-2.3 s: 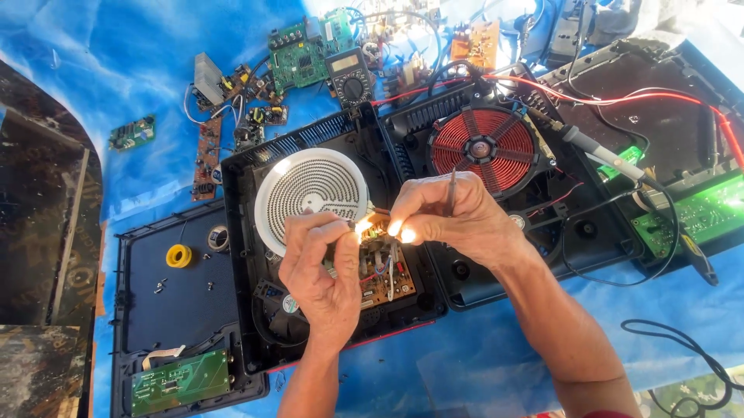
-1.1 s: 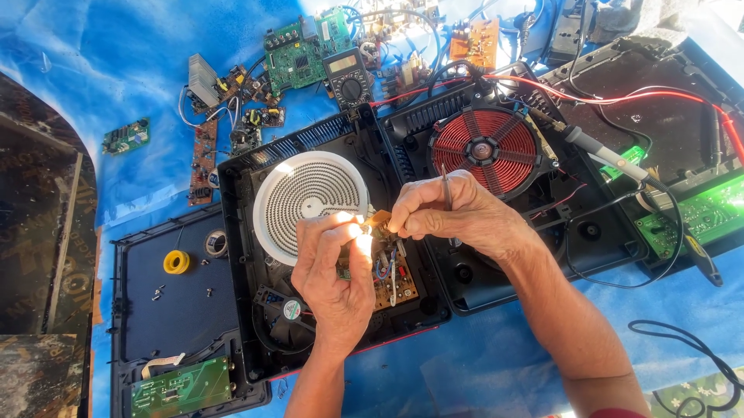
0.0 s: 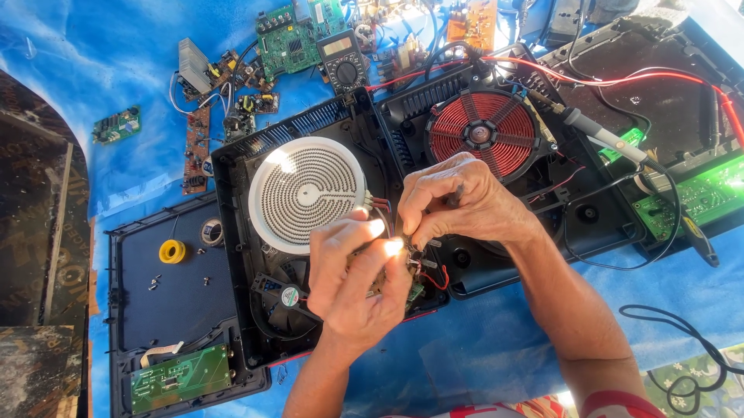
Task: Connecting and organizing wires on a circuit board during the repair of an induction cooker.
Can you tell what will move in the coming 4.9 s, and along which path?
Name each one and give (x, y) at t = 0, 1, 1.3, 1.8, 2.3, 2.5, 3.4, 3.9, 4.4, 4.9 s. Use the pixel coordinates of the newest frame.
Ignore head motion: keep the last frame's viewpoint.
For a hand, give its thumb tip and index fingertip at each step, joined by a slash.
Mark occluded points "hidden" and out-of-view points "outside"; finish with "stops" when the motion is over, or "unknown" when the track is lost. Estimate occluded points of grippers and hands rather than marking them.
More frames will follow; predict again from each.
small brown circuit board: (405, 258) (390, 237) (381, 245) (390, 245) (383, 232) (378, 231) (387, 237) (398, 216) (384, 228) (369, 248)
thin metal hand tool: (456, 197) (463, 230) (461, 233) (470, 219) (454, 255) (450, 259) (462, 212) hidden hidden hidden
left hand: (395, 242)/(395, 243) (388, 242)/(394, 250) (390, 244)/(395, 253) (383, 247)/(393, 250) (387, 241)/(390, 243) (382, 244)/(390, 246) (381, 248)/(382, 256) (157, 247)/(180, 257) unknown
right hand: (408, 246)/(409, 234) (395, 242)/(402, 230) (394, 245)/(403, 238) (396, 246)/(400, 239) (397, 228)/(396, 234) (395, 228)/(392, 237) (392, 232)/(394, 228) (421, 205)/(431, 187) (407, 213)/(416, 196) (382, 226)/(387, 224)

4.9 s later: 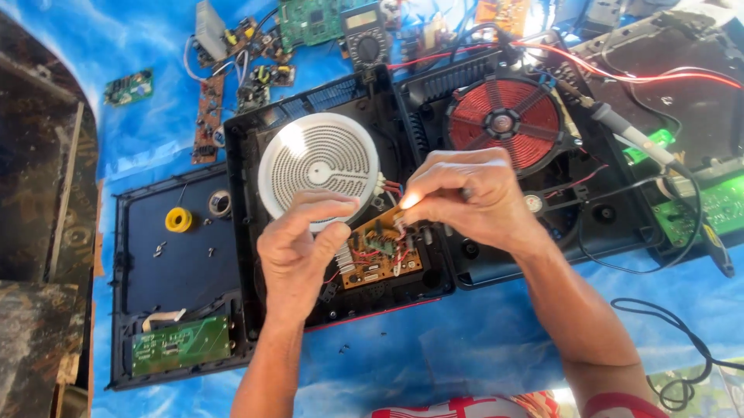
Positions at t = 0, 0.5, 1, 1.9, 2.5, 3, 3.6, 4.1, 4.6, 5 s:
small brown circuit board: (381, 232) (395, 224) (386, 234) (411, 235) (428, 220) (414, 178) (413, 178) (420, 180) (412, 175) (405, 175)
thin metal hand tool: hidden (471, 191) (465, 203) (444, 221) (465, 166) (421, 210) (418, 199) (422, 200) (410, 203) (402, 202)
tiny black electronic component: hidden hidden hidden hidden (403, 221) (395, 193) (396, 194) (395, 192) (384, 192) (379, 191)
left hand: (345, 223)/(350, 210) (386, 215)/(390, 210) (415, 222)/(403, 209) (409, 227)/(408, 227) (409, 231)/(403, 224) (393, 205)/(392, 194) (396, 202)/(400, 211) (390, 201)/(400, 212) (379, 204)/(388, 208) (376, 205)/(383, 215)
right hand: (396, 210)/(402, 209) (400, 213)/(399, 208) (399, 221)/(399, 220) (411, 224)/(412, 227) (467, 181)/(420, 178) (447, 214)/(401, 175) (431, 203)/(400, 178) (434, 211)/(403, 178) (413, 213)/(392, 184) (411, 210)/(392, 183)

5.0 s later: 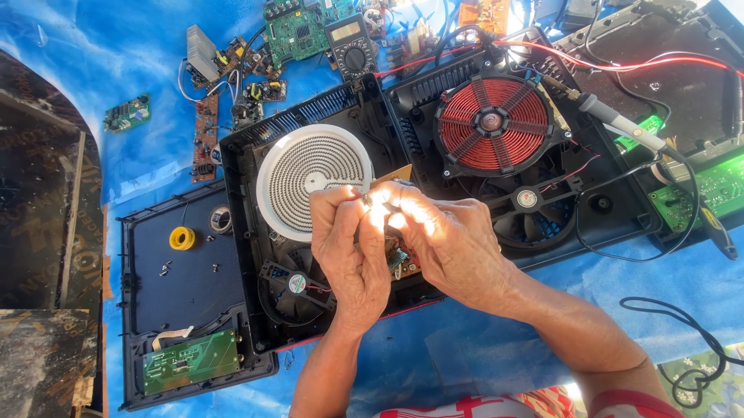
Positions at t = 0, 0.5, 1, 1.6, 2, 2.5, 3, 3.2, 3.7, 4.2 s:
small brown circuit board: (392, 182) (397, 181) (396, 180) (390, 183) (391, 185) (394, 189) (404, 198) (414, 257) stops
tiny black electronic component: (367, 200) (367, 199) (370, 205) (366, 211) (369, 213) (367, 214) (376, 223) (385, 224) (380, 238) (374, 235)
left hand: (365, 214)/(374, 223) (365, 214)/(372, 224) (361, 213)/(371, 218) (368, 219)/(375, 225) (360, 219)/(370, 236) (375, 223)/(376, 234) (380, 232)/(382, 247) (387, 237)/(386, 253) (378, 249)/(373, 266) (373, 246)/(371, 263)
right hand: (401, 216)/(381, 190) (398, 217)/(377, 192) (399, 221)/(369, 185) (390, 222)/(367, 201) (391, 221)/(369, 204) (393, 217)/(390, 240) (407, 219)/(404, 241) (421, 219)/(396, 224) (405, 233)/(388, 232) (407, 229)/(383, 232)

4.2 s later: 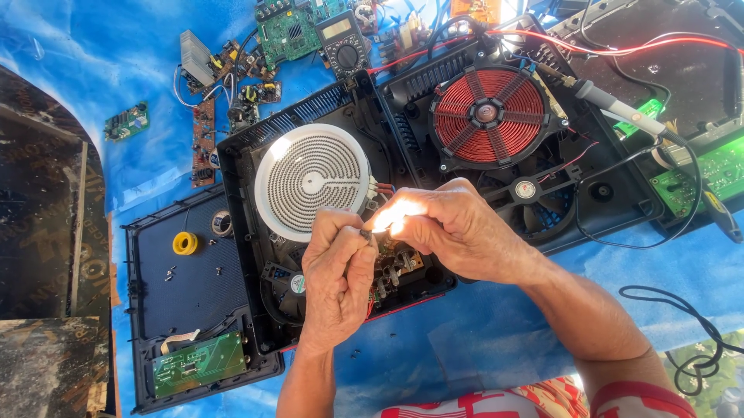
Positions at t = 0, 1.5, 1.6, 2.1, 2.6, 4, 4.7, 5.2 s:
small brown circuit board: (395, 258) (399, 198) (395, 196) (394, 185) (380, 175) (381, 177) (380, 175) (390, 173)
thin metal hand tool: hidden (424, 194) (423, 192) (434, 170) (402, 199) hidden hidden hidden
left hand: (365, 245)/(365, 262) (398, 221)/(393, 222) (397, 220)/(394, 221) (399, 209)/(391, 206) (374, 200)/(376, 203) (376, 199)/(379, 204) (378, 199)/(380, 205) (384, 196)/(383, 203)
right hand: (397, 228)/(374, 230) (406, 223)/(410, 205) (404, 219)/(409, 202) (411, 178)/(415, 208) (416, 210)/(397, 186) (406, 201)/(379, 176) (405, 198)/(368, 169) (406, 197)/(369, 174)

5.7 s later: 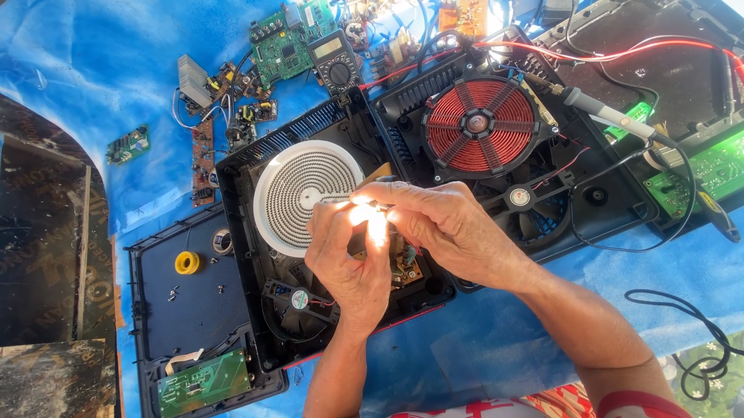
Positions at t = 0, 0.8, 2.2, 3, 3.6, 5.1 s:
small brown circuit board: (374, 192) (377, 198) (386, 232) (366, 215) (359, 217) (391, 219)
left hand: (373, 214)/(375, 220) (381, 222)/(384, 226) (361, 224)/(367, 250) (367, 234)/(373, 231) (380, 230)/(377, 232) (388, 240)/(401, 238)
right hand: (395, 213)/(360, 191) (402, 214)/(365, 205) (401, 216)/(380, 213) (391, 226)/(400, 253) (394, 229)/(362, 220) (417, 186)/(379, 189)

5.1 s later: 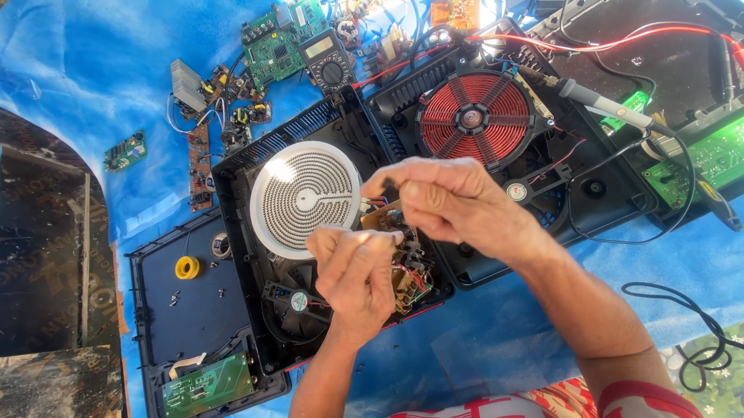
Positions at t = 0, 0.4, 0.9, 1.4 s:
small brown circuit board: (384, 221) (365, 204) (351, 216) (349, 210)
thin metal hand tool: (393, 204) (397, 202) (383, 218) (394, 210)
tiny black electronic component: hidden hidden (374, 218) (383, 207)
left hand: (382, 242)/(394, 240) (357, 238)/(362, 239) (344, 238)/(349, 236) (349, 211)/(358, 212)
right hand: (407, 188)/(369, 192) (411, 206)/(395, 196) (395, 219)/(389, 216) (403, 211)/(399, 208)

